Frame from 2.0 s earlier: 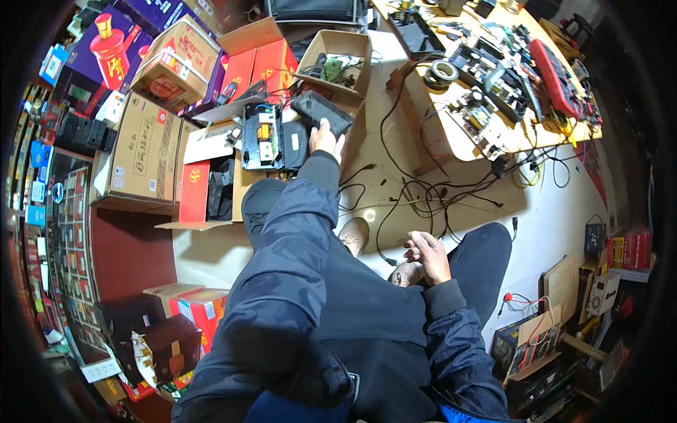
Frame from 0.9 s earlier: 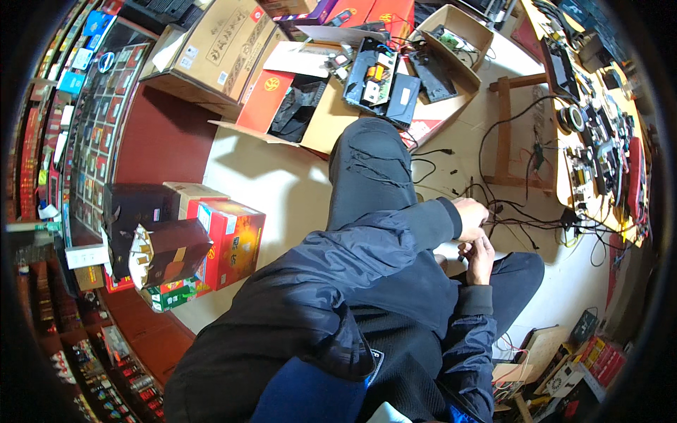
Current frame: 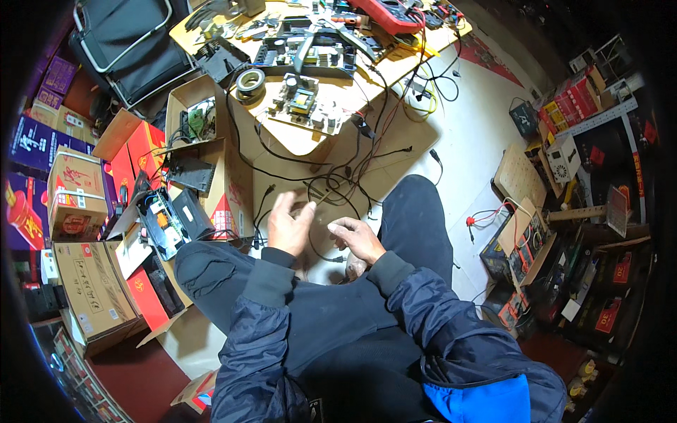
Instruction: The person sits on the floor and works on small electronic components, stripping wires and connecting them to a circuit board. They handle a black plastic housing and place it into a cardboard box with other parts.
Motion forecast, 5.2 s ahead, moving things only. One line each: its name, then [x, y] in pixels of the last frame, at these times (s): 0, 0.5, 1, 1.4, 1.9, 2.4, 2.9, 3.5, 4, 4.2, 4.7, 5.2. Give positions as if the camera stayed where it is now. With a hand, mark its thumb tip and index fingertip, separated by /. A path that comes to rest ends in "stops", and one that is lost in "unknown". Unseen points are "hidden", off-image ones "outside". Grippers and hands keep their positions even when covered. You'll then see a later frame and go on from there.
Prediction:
wire stripper pliers: [326, 38] [326, 38] [326, 38] [326, 38] [326, 38] [331, 34] [291, 2] [279, 14] stops
thin wire: [317, 197] [317, 197] [342, 176] [331, 180] [275, 178] [298, 167] [308, 168] [304, 173] [293, 176] [296, 176] stops
left hand: [309, 207]/[303, 195] [332, 191]/[325, 182] [352, 175]/[340, 171] [339, 172]/[336, 171] [253, 159]/[249, 149] [272, 167]/[275, 163] [274, 167]/[279, 164] [270, 167]/[274, 165] [276, 164]/[277, 162] stops
right hand: [331, 226]/[329, 230] [350, 231]/[348, 230] [354, 236]/[352, 233] [351, 235]/[350, 231] [377, 191]/[372, 188] [365, 54]/[381, 57] [331, 8]/[345, 12] outside [392, 8]/[391, 5] [390, 6]/[391, 4] [392, 4]/outside [392, 3]/[398, 6]

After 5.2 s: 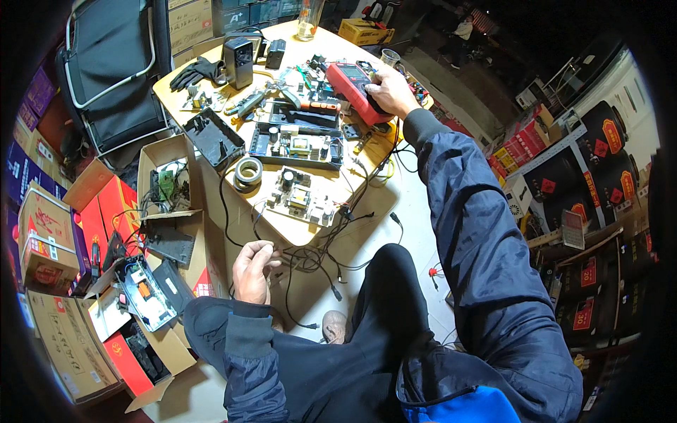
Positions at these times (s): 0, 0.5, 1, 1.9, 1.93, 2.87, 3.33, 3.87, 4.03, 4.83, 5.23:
thin wire: [276, 249] [274, 247] [310, 250] [316, 286] [313, 287] [319, 280] [317, 285] [297, 300] [282, 319] hidden hidden
left hand: [267, 246]/[268, 244] [264, 244]/[266, 243] [261, 246]/[263, 245] [310, 286]/[305, 286] [308, 289]/[303, 289] [307, 287]/[303, 286] [312, 294]/[309, 293] [294, 319]/[294, 315] [287, 340]/[288, 335] [164, 393]/[158, 384] [154, 400]/[148, 388]
right hand: [369, 87]/[373, 87] [374, 83]/[379, 83] [379, 225]/[378, 219] [318, 304]/[314, 300] [316, 304]/[312, 300] [328, 301]/[328, 297] [321, 302]/[320, 299] [306, 321]/[301, 321] [302, 345]/[296, 345] [309, 362]/[306, 357] [287, 360]/[281, 354]

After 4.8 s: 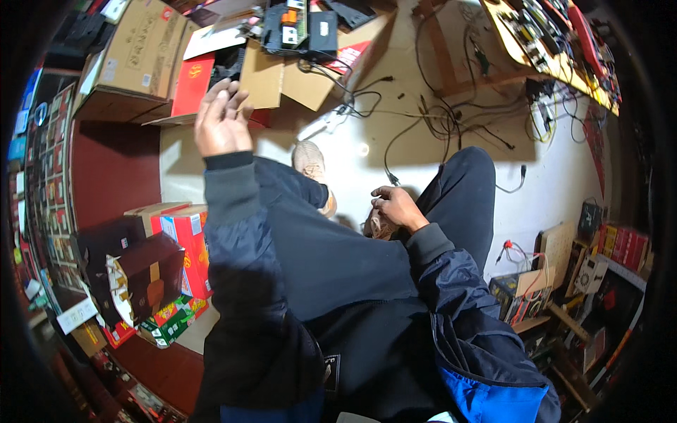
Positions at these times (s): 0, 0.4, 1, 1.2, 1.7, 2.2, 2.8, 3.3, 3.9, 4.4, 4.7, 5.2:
left hand: [220, 95]/[223, 83] [201, 88]/[209, 74] [189, 99]/[192, 90] [176, 99]/[174, 92] [155, 117]/[157, 111] [224, 117]/[226, 115] [233, 120]/[236, 118] [245, 120]/[247, 116] [229, 126]/[232, 129] [207, 86]/[211, 87] [204, 68]/[208, 67] [175, 65]/[174, 57]
right hand: [374, 200]/[374, 196] [369, 172]/[366, 165] [375, 185]/[376, 184] [361, 172]/[362, 175] [308, 170]/[308, 167] [318, 168]/[320, 162] [322, 169]/[322, 164] [304, 149]/[308, 148] [233, 146]/[225, 129] [237, 133]/[239, 127] [231, 126]/[228, 120] [193, 79]/[193, 69]

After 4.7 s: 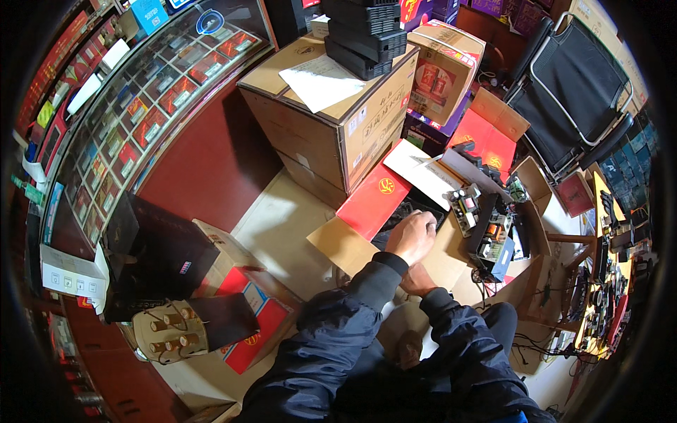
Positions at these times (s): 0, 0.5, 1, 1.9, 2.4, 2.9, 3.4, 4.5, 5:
left hand: [431, 226]/[430, 225] [419, 202]/[422, 193] [406, 192]/[403, 179] [403, 190]/[400, 179] [362, 180]/[361, 173] [349, 185]/[345, 174] [361, 227]/[354, 229] [401, 230]/[391, 219] [460, 264]/[457, 245]
right hand: [391, 272]/[390, 262] [408, 218]/[408, 203] [368, 49]/[395, 52] [375, 51]/[407, 42] [415, 83]/[424, 74] [371, 231]/[377, 226] [364, 234]/[370, 225] [470, 257]/[481, 240] [492, 274]/[496, 271]

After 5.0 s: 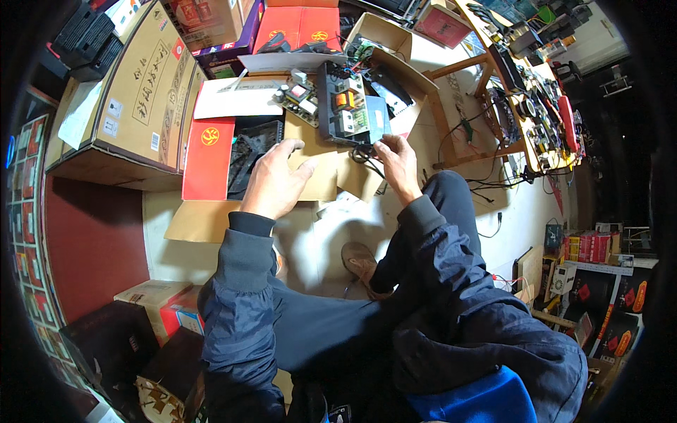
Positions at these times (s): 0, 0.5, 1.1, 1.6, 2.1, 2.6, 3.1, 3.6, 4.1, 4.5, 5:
closed black charger with cord: [378, 118] [377, 119] [401, 129] [399, 106] [406, 112] stops
open black charger case with electronics: [344, 103] [344, 103] [344, 103] [344, 103] [352, 107] [378, 125] [367, 117] [371, 133] stops
bare circuit board with pink transformer: [299, 97] [299, 97] [299, 97] [299, 97] [299, 97] [299, 97] [299, 97] [299, 96] [309, 92] [352, 119] [393, 85]
left hand: [311, 163]/[298, 146] [321, 175]/[305, 157] [318, 175]/[301, 155] [313, 178]/[299, 162] [316, 181]/[302, 162] [317, 177]/[300, 158] [315, 183]/[300, 163] stops
right hand: [378, 145]/[383, 138] [364, 144]/[388, 130] [411, 141]/[423, 135] [405, 121]/[424, 105] [338, 141]/[381, 117] [383, 165]/[414, 125] [363, 140]/[382, 99] [310, 109]/[318, 99] [319, 96]/[326, 89] [378, 131]/[383, 124] [405, 94]/[411, 95]

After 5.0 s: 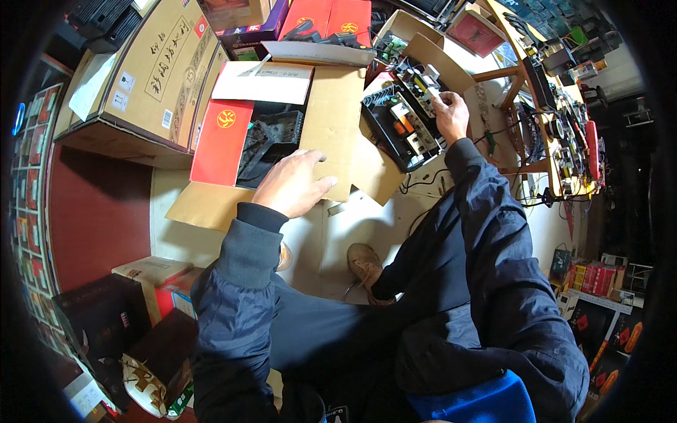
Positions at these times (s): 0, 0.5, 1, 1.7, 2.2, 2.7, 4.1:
red-flapped cardboard box of parts: [271, 142] [271, 142] [272, 145] [270, 145] [264, 144] [264, 150] [273, 192]
left hand: [330, 179]/[316, 158] [325, 186]/[310, 181] [250, 185]/[240, 185] [240, 181]/[208, 148] [220, 172]/[205, 148] [206, 186]/[206, 178] [194, 179]/[177, 149]
right hand: [433, 97]/[438, 99] [355, 158]/[352, 153] [283, 177]/[294, 160] [247, 226]/[262, 194] [263, 238]/[257, 211] [299, 235]/[289, 217] [307, 218]/[306, 195]

